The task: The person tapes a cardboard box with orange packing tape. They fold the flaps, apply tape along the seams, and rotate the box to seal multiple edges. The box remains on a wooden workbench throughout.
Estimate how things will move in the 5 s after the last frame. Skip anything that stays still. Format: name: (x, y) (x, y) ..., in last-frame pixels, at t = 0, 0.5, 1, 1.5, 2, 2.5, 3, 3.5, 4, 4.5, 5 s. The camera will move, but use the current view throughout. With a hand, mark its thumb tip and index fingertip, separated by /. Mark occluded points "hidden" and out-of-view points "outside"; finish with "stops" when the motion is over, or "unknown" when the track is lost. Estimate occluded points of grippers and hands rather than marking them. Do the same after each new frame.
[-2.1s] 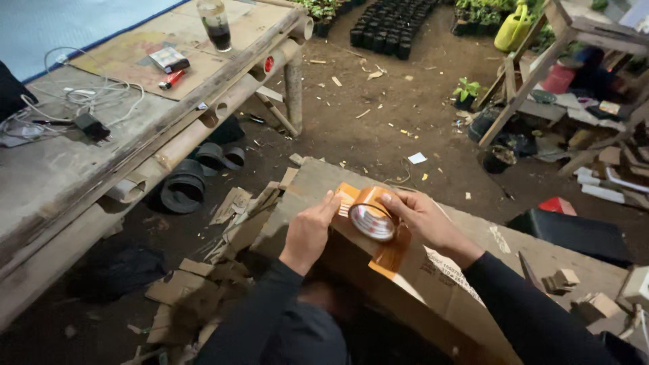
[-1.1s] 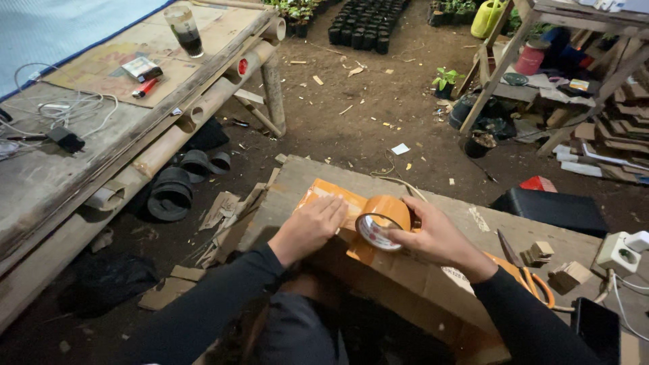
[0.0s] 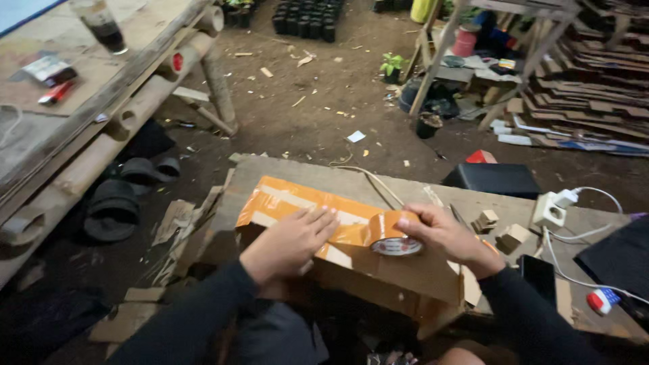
cardboard box with orange tape: (345, 248) (345, 248) (342, 242) (343, 243) (328, 237) (331, 231) (347, 223) (370, 213) (364, 211) (359, 212) (341, 219)
orange packing tape roll: (396, 234) (416, 243) (426, 248) (438, 258) (428, 259) (455, 278) (453, 295) (452, 298) (452, 303) (442, 310) (439, 308)
left hand: (307, 255)/(334, 222) (346, 242)/(351, 214) (348, 241)/(357, 216) (376, 259)/(389, 234) (384, 265)/(395, 236) (401, 273)/(415, 244) (404, 309)/(421, 307) (411, 304)/(416, 300) (408, 303)/(433, 299) (409, 303)/(433, 300) (408, 293)/(428, 282)
right hand: (404, 222)/(400, 231) (413, 223)/(414, 237) (428, 233)/(420, 239) (458, 241)/(452, 253) (454, 253)/(437, 247) (473, 259)/(460, 264) (467, 271)/(458, 282) (458, 280)/(456, 296) (440, 277)/(454, 232) (442, 277)/(454, 240) (438, 266)/(432, 251)

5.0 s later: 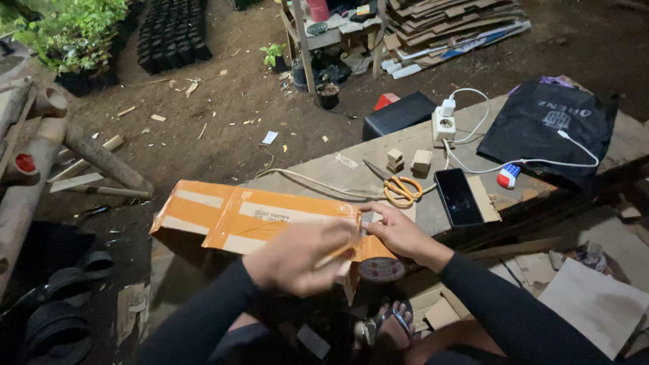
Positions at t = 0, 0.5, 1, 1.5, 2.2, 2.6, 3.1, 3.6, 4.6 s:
cardboard box with orange tape: (259, 231) (252, 246) (246, 255) (250, 246) (252, 233) (252, 238) (274, 211) (220, 252) (228, 237)
orange packing tape roll: (379, 261) (376, 259) (381, 248) (375, 248) (380, 250) (383, 252) (365, 159) (175, 154) (265, 155)
left hand: (331, 269)/(346, 249) (351, 217)/(357, 209) (344, 275)/(360, 240) (350, 273)/(353, 257) (355, 262)/(357, 251) (359, 254)/(364, 238) (306, 172)/(318, 144) (156, 207)/(136, 168) (175, 187)/(189, 153)
right hand: (361, 225)/(353, 214) (355, 223)/(359, 209) (364, 232)/(366, 244) (363, 240)/(378, 246) (370, 233)/(367, 245) (367, 236)/(373, 248) (405, 145)/(373, 137) (176, 116)/(194, 141) (246, 102)/(249, 129)

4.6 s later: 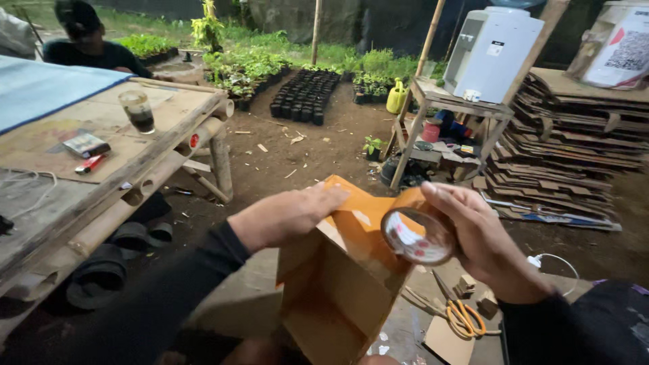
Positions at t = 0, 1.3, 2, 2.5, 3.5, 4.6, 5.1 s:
cardboard box with orange tape: (340, 274) (341, 265) (314, 250) (325, 309) (324, 319) (325, 298) (309, 276)
orange packing tape roll: (418, 229) (421, 306) (298, 136) (267, 246) (300, 267) (395, 307) hidden
left hand: (324, 216)/(348, 198) (385, 274)/(405, 242) (248, 156)/(249, 159) (237, 271)/(243, 259) (255, 266)/(260, 243) (350, 303)/(354, 286) (370, 290)/(369, 280)
right hand: (427, 190)/(414, 207) (428, 273)/(419, 289) (411, 238)/(391, 245) (343, 265)/(349, 233) (302, 287)/(305, 268) (393, 293)/(385, 283) unknown

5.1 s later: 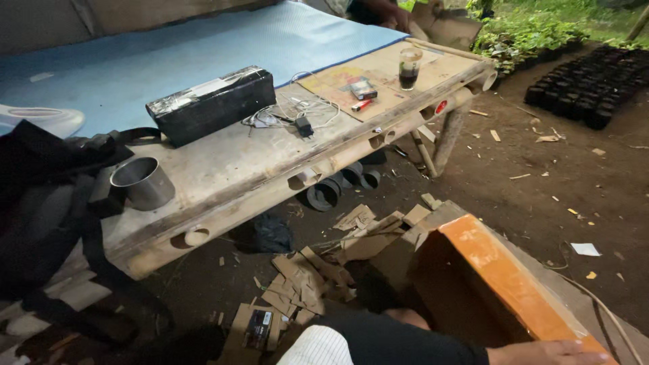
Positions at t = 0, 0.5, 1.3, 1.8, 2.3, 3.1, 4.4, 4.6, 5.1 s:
cardboard box with orange tape: (502, 294) (492, 298) (507, 319) (498, 309) outside (558, 338) (581, 340) (573, 331) (550, 296)
left hand: outside/(595, 357) outside (578, 364)/(611, 353) outside (627, 244)/outside (541, 225)/(583, 208) (556, 228)/(588, 217) (523, 233)/(599, 223) (641, 359)/outside

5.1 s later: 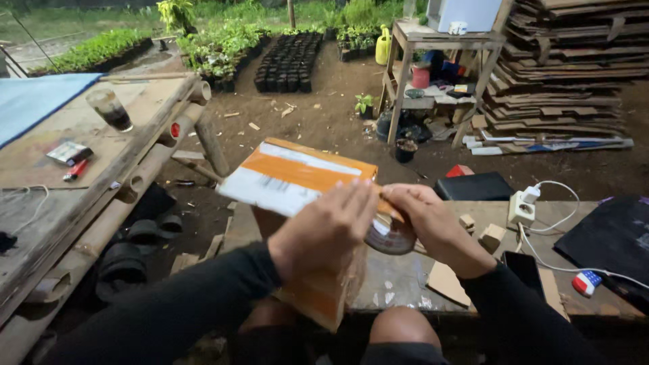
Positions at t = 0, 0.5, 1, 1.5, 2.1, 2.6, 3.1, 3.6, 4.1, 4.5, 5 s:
cardboard box with orange tape: (304, 228) (364, 276) (337, 277) (343, 294) (325, 271) (307, 284) (308, 288) (311, 307) (302, 283) (293, 273) (283, 277)
orange packing tape roll: (389, 226) (352, 168) (319, 203) (330, 223) (317, 195) (300, 258) (305, 263) (301, 275) (309, 267) (310, 276) (316, 277)
small cutter blade: hidden hidden hidden hidden hidden (419, 270) (419, 270) (419, 270) (419, 270) (385, 270) (353, 260)
left hand: (358, 226)/(370, 185) (304, 175)/(320, 144) (276, 199)/(288, 185) (288, 197)/(298, 182) (263, 183)/(269, 180) (250, 207)/(271, 188) (245, 222)/(271, 192) (298, 275)/(275, 228) (301, 267)/(261, 222) (298, 280)/(263, 234) (293, 288)/(278, 237)
right hand: (389, 187)/(379, 201) (345, 131)/(350, 154) (326, 177)/(318, 192) (332, 195)/(335, 215) (310, 190)/(313, 186) (307, 247)/(298, 249) (312, 258)/(300, 254) (340, 258)/(329, 255) (445, 264)/(448, 258) (397, 268)/(401, 263) (399, 271)/(397, 265)

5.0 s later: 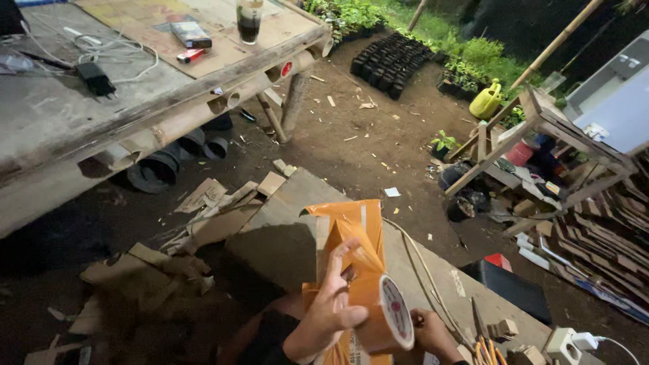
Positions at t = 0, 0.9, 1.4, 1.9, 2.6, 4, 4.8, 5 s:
cardboard box with orange tape: (345, 289) (351, 280) (349, 276) (356, 278) (356, 287) (376, 264) (355, 268) (347, 278)
orange packing tape roll: (381, 312) (386, 317) (382, 312) (350, 313) (250, 223) (266, 245) stops
small cutter blade: (396, 303) (359, 224) (366, 194) (368, 216) (377, 207) (517, 282) hidden hidden
left hand: (363, 314)/(350, 241) (381, 338)/(378, 264) (373, 330)/(378, 266) (338, 318)/(376, 287) (260, 251)/(257, 217) (327, 167)/(327, 166) (362, 356)/(383, 346) (363, 355)/(370, 353)
right hand: (405, 324)/(406, 317) (366, 229)/(364, 232) (355, 206)/(362, 196) (365, 227)/(367, 216) (356, 238)/(384, 213) (498, 279)/(488, 263) (446, 302)/(439, 303) (451, 303)/(438, 308)

